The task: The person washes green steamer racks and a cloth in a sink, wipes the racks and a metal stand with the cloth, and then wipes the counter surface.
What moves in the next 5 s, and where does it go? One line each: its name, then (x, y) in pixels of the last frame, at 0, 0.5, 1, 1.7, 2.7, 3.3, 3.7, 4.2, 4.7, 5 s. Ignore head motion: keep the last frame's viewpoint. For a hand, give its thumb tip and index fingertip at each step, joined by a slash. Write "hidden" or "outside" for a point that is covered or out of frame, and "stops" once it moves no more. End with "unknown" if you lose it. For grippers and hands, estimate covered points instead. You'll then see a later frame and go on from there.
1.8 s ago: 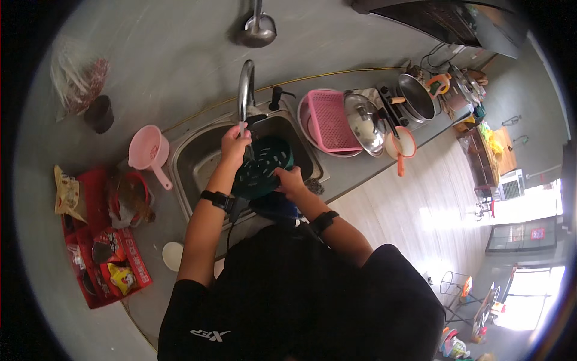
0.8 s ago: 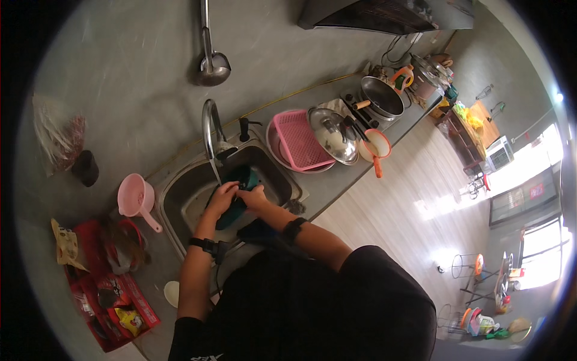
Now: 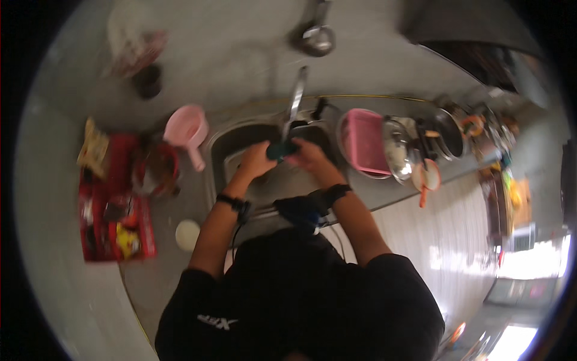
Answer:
large green slotted steamer rack: (280, 151) (248, 163) (241, 163) (262, 166) (273, 161) (270, 145) (267, 164) (276, 156) (218, 261) (198, 327)
left hand: (276, 160)/(270, 145) (236, 165)/(231, 154) (220, 174)/(220, 162) (230, 183)/(235, 173) (244, 175)/(233, 159) (246, 164)/(232, 160) (256, 225)/(250, 222) (246, 278)/(250, 276) (219, 359)/outside outside
right hand: (293, 140)/(290, 142) (298, 127)/(293, 128) (297, 115)/(295, 117) (290, 165)/(295, 154) (285, 174)/(297, 153) (292, 150)/(311, 124) (279, 154)/(292, 126) (289, 158)/(300, 130) (250, 258)/(266, 223) (228, 332)/(209, 306)

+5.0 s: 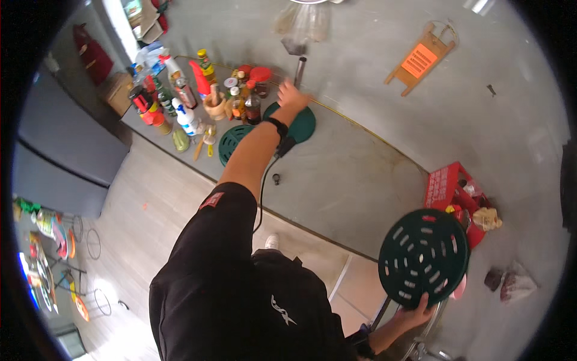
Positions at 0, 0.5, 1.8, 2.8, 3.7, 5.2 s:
large green slotted steamer rack: (423, 258) (430, 226) (398, 164) (410, 237) (416, 286) (369, 143)
metal pole stand with green base: (295, 122) (310, 129) (316, 198) (316, 183) stops
dark blue cloth: (383, 331) (383, 331) (383, 331) (383, 331) (384, 322) (409, 325)
left hand: (308, 97)/(283, 81) (321, 90)/(315, 88) (355, 189)/(354, 179) (345, 163)/(343, 150) (414, 279)/(417, 269) (344, 190)/(343, 194)
right hand: (427, 292)/(437, 288) (434, 267)/(449, 261) (392, 202)/(413, 204) (409, 274)/(419, 273) (381, 319)/(385, 323) (428, 336)/(424, 331)

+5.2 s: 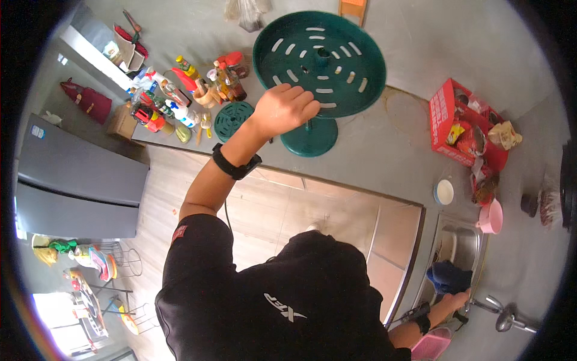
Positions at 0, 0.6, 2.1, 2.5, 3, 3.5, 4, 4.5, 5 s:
large green slotted steamer rack: (319, 63) (308, 67) (323, 82) stops
dark blue cloth: (448, 277) (444, 287) (448, 300) (443, 292) (442, 299) (462, 285) (441, 290) (470, 290) (446, 286)
left hand: (308, 109)/(303, 110) (304, 105)/(304, 101) (422, 247)/(429, 240) (428, 275)/(432, 268) (444, 292)/(447, 284) (453, 289)/(455, 285) (459, 297)/(461, 290) (478, 289)/(481, 284) (469, 295)/(472, 290)
right hand: (470, 288)/(466, 283) (462, 298)/(459, 293) (458, 298)/(455, 303) (454, 302)/(453, 305) (462, 289)/(458, 291) (465, 288)/(460, 284) (452, 300)/(451, 298) (449, 294)/(452, 291) (440, 289)/(445, 284)

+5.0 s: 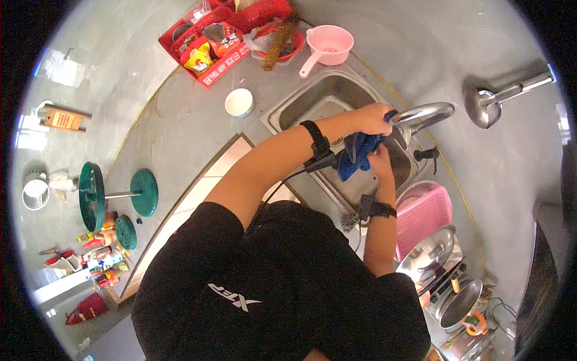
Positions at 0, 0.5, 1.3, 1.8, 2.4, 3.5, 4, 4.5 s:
dark blue cloth: (361, 150) (369, 125) (342, 141) (350, 143) (348, 152) (358, 138) (350, 137) (334, 141)
left hand: (389, 134)/(392, 123) (377, 114)/(379, 108) (359, 132)/(354, 115) (351, 110)/(346, 102) (354, 158)/(352, 150) (353, 134)/(353, 126) (346, 136)/(349, 132) (313, 126)/(324, 128)
right hand: (372, 151)/(373, 142) (394, 141)/(394, 136) (344, 161)/(349, 157) (368, 147)/(363, 145) (367, 147)/(362, 141) (357, 135)/(356, 133) (366, 151)/(340, 158) (357, 144)/(351, 137)

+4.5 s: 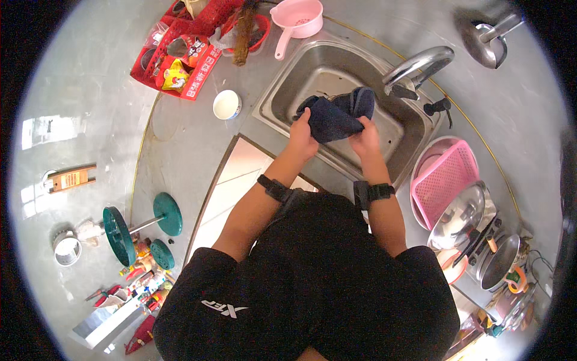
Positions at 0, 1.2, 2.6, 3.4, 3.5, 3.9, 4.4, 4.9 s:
dark blue cloth: (334, 116) (343, 129) (348, 137) (364, 106) (364, 106) (359, 150) (350, 152) (347, 120)
left hand: (307, 106)/(320, 104) (331, 131)/(335, 120) (337, 131)/(342, 126) (344, 131)/(354, 109) (346, 135)/(357, 114) (346, 138)/(366, 142) (336, 142)/(359, 143) (333, 124)/(333, 119)
right hand: (359, 112)/(352, 106) (346, 145)/(346, 136) (347, 151)/(349, 140) (365, 111)/(367, 120) (365, 111)/(366, 120) (357, 136)/(350, 145) (350, 145)/(338, 152) (348, 126)/(350, 121)

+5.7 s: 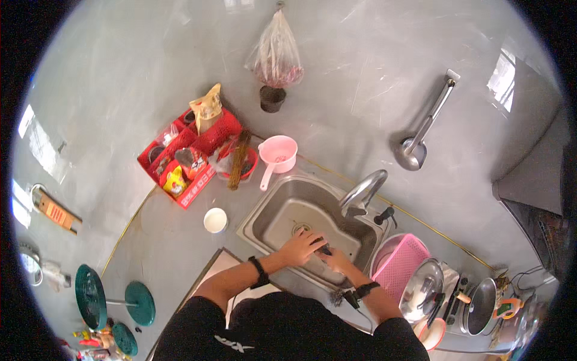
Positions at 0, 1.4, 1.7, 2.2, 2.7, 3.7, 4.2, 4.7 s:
dark blue cloth: (323, 247) (303, 237) (298, 234) (294, 234) (351, 267) (200, 291) (144, 332) (137, 336)
left hand: (311, 258)/(324, 244) (296, 247)/(294, 244) (289, 239)/(290, 231) (283, 238)/(281, 226) (330, 241)/(332, 241) (199, 305)/(190, 277) (134, 345)/(133, 342) (128, 353)/(113, 345)
right hand: (317, 253)/(322, 250) (310, 239)/(308, 232) (305, 236)/(305, 229) (312, 256)/(317, 250) (359, 257)/(350, 256) (205, 291)/(201, 283) (151, 309)/(145, 301) (132, 298)/(141, 304)

